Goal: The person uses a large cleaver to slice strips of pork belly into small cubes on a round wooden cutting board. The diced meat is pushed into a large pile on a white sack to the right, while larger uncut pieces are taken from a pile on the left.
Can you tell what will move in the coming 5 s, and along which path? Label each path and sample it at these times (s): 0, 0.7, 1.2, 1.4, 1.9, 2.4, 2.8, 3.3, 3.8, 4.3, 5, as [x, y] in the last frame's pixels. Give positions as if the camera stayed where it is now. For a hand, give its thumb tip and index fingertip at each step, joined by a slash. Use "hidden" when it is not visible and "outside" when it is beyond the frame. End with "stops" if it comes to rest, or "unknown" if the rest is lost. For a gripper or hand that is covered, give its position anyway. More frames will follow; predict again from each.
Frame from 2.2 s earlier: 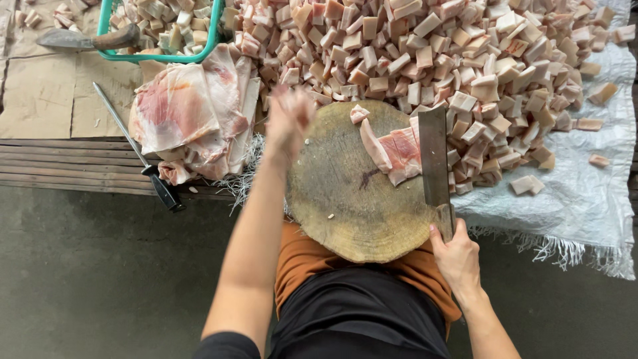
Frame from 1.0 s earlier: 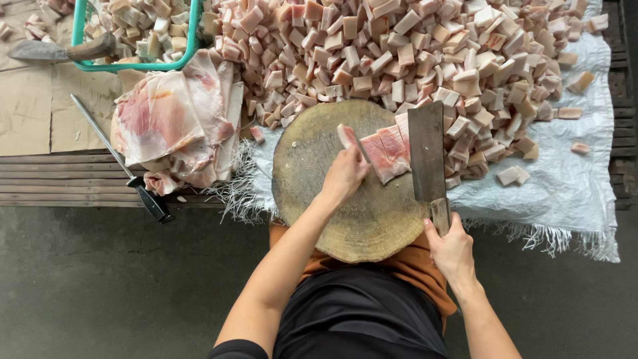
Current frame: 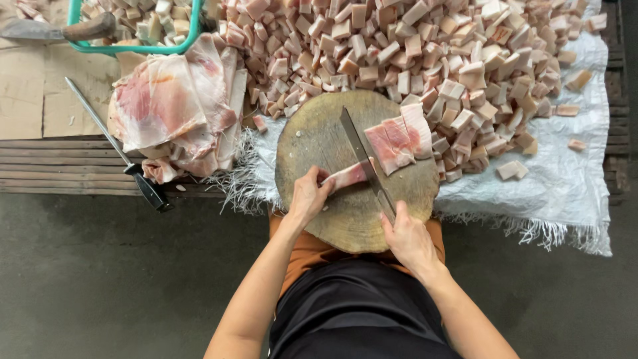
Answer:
large steel cleaver: [364, 158] [368, 150] [356, 162] [369, 123] [356, 156] [428, 142] [425, 160] [429, 159] [424, 159] [393, 98] [359, 159]
pork belly strip: [381, 150] [381, 150] [381, 150] [381, 150] [381, 150] [381, 150] [381, 150] [381, 150] [378, 158] [349, 166] [346, 168]
left hand: [332, 179]/[326, 176] [333, 173]/[328, 172] [339, 171]/[334, 170] [339, 171]/[336, 167] [342, 175]/[337, 167] [371, 146]/[354, 122] [364, 148]/[360, 127] [306, 62]/[303, 53] [369, 141]/[359, 129] [334, 169]/[331, 165] [342, 167]/[338, 167]
right hand: [382, 212]/[396, 207] [387, 211]/[397, 208] [377, 212]/[389, 208] [391, 211]/[402, 203] [382, 210]/[386, 209] [429, 209]/[432, 214] [427, 218]/[434, 222] [427, 217]/[433, 222] [423, 219]/[430, 222] [397, 200]/[408, 194] [377, 208]/[391, 204]

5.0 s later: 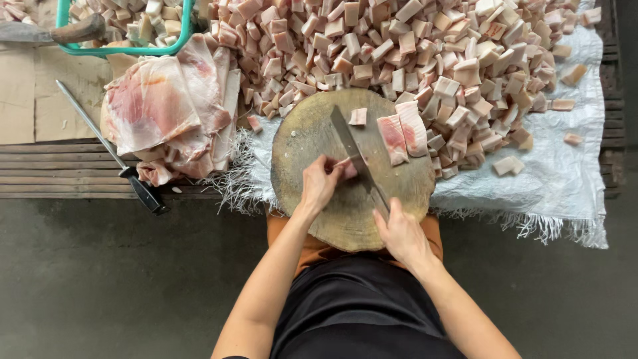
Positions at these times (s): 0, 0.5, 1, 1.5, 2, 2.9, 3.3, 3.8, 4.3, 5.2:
large steel cleaver: [358, 160] [361, 126] [363, 139] [448, 144] [427, 155] [438, 151] [414, 146] [358, 165] [354, 152] [352, 156]
pork belly strip: [392, 139] [392, 139] [392, 139] [392, 139] [392, 139] [402, 138] [363, 159] [347, 176] [344, 174] [342, 182]
left hand: [341, 168]/[336, 167] [329, 167]/[326, 159] [341, 177]/[337, 169] [352, 114]/[350, 94] [366, 158]/[363, 143] [392, 133]/[382, 113] [342, 160]/[334, 154] [332, 175]/[326, 171] [337, 170]/[331, 167] [346, 185]/[342, 175]
right hand: [376, 209]/[390, 205] [375, 213]/[387, 206] [381, 191]/[380, 193] [438, 206]/[440, 214] [425, 214]/[435, 216] [430, 211]/[442, 210] [420, 207]/[429, 205] [377, 216]/[391, 210] [374, 214]/[389, 209] [381, 208]/[384, 206]

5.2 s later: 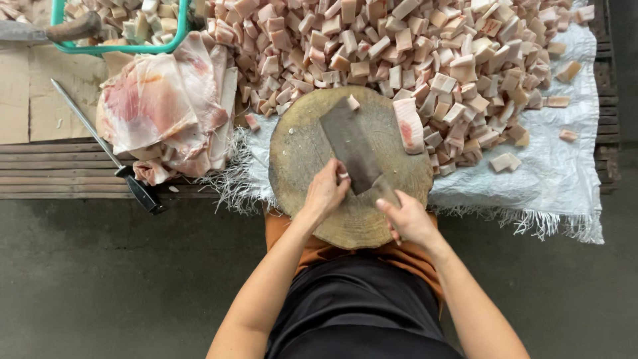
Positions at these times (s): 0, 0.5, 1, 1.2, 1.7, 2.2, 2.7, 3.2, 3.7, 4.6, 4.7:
large steel cleaver: [352, 152] [436, 131] [426, 153] [428, 154] [450, 153] [428, 149] [377, 92] [376, 77] [366, 102] [345, 155] [344, 145]
pork belly strip: [409, 125] [409, 125] [409, 125] [409, 125] [409, 125] [384, 137] [345, 158] [338, 157] [340, 158] [342, 162] [339, 155]
left hand: [346, 180]/[341, 171] [364, 139]/[353, 124] [340, 112]/[329, 99] [323, 100]/[318, 103] [381, 71]/[370, 70] [359, 134]/[356, 124] [329, 163]/[324, 159] [329, 159]/[324, 154] [333, 157]/[329, 154] [337, 158]/[332, 149] [340, 157]/[333, 149]
right hand: [380, 203]/[383, 201] [428, 197]/[429, 205] [421, 210]/[427, 214] [422, 213]/[429, 216] [422, 210]/[425, 216] [424, 209]/[432, 208] [390, 191]/[402, 176] [395, 182]/[405, 175] [392, 189]/[401, 181] [364, 209]/[378, 202] [364, 211]/[378, 203]

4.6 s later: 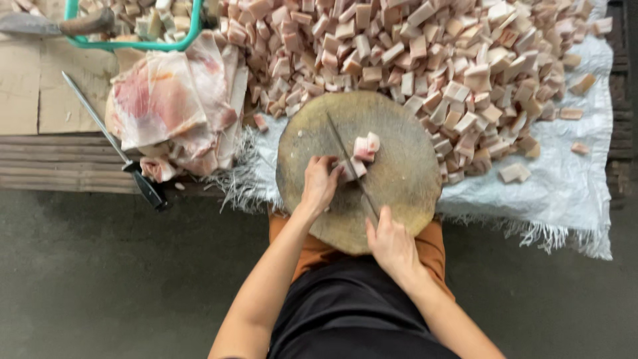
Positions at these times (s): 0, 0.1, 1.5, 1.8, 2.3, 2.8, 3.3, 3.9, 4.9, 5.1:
large steel cleaver: [349, 163] [348, 152] [411, 163] [449, 162] [441, 156] [412, 146] [422, 144] [421, 144] [428, 143] [411, 139]
pork belly slab: [158, 100] [158, 100] [158, 100] [158, 100] [158, 100] [150, 106] [113, 84] [313, 87] [360, 162] [348, 172]
left hand: [340, 165]/[335, 155] [343, 164]/[337, 155] [340, 23]/[309, 3] [404, 119]/[399, 101] [358, 68]/[355, 49] [213, 126]/[166, 106] [102, 75]/[97, 82] [274, 113]/[292, 108] [347, 188]/[329, 156] [321, 187]/[309, 153]
right hand: [367, 217]/[381, 210] [366, 219]/[381, 211] [415, 224]/[426, 219] [425, 219]/[429, 224] [425, 218]/[434, 221] [417, 205]/[430, 207] [425, 205]/[438, 206] [422, 206]/[435, 205] [426, 201]/[431, 206] [421, 202]/[430, 197]

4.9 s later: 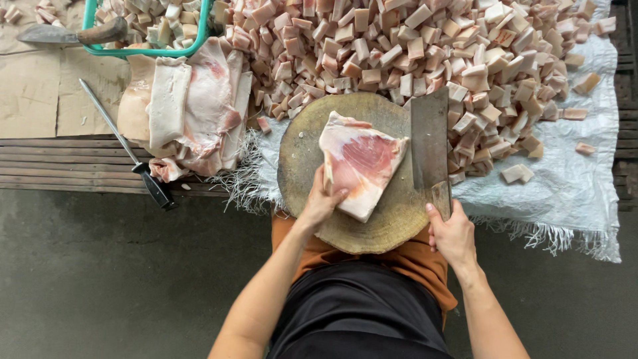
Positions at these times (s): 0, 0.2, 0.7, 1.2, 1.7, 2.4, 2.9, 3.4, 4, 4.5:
large steel cleaver: [431, 146] [413, 142] [373, 127] [365, 144] [340, 85] [388, 139] [393, 170] [395, 102] [349, 146] [364, 122]
pork belly slab: [361, 165] [349, 174] [345, 184] [343, 186] [347, 182] [342, 190] [337, 191] [338, 181] [338, 191] [332, 190]
left hand: [349, 190]/[332, 158] [323, 188]/[311, 155] [308, 169]/[293, 147] [354, 155]/[340, 139] [352, 141]/[355, 130] [338, 176]/[344, 162] [323, 169]/[329, 153] [316, 126]/[313, 105] [344, 159]/[339, 153] [320, 161]/[325, 151]
right hand: [428, 205]/[433, 210] [423, 205]/[432, 201] [398, 193]/[407, 183] [386, 202]/[401, 194] [362, 142]/[378, 137] [418, 226]/[429, 213] [411, 230]/[419, 227] [419, 207]/[431, 196] [365, 199]/[382, 188] [386, 187]/[398, 169]

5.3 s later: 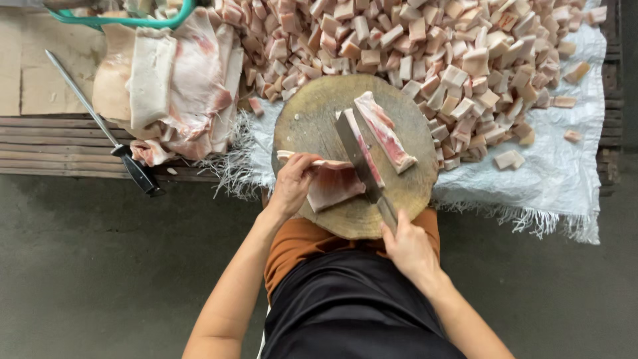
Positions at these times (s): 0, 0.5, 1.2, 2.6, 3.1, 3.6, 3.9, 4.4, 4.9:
large steel cleaver: [359, 157] [356, 132] [433, 57] [358, 150] [373, 152] [391, 79] [339, 144] [346, 96] [350, 162]
pork belly slab: [330, 182] [328, 186] [345, 155] [343, 164] [345, 169] [345, 164] [337, 172] [338, 164] [335, 176]
long pork belly strip: [365, 148] [336, 98] [368, 109] stops
left hand: [315, 171]/[319, 161] [303, 175]/[311, 163] [289, 104]/[283, 85] [321, 158]/[334, 139] [336, 143]/[339, 128] [299, 137]/[292, 119] [333, 154]/[322, 146] [318, 155]/[319, 141] [323, 176]/[328, 161]
right hand: [383, 224]/[398, 215] [383, 189]/[396, 182] [411, 170]/[416, 160] [378, 216]/[391, 207] [393, 210]/[403, 200] [380, 186]/[390, 178] [359, 201]/[372, 192] [370, 160]/[377, 156] [373, 221]/[387, 216]

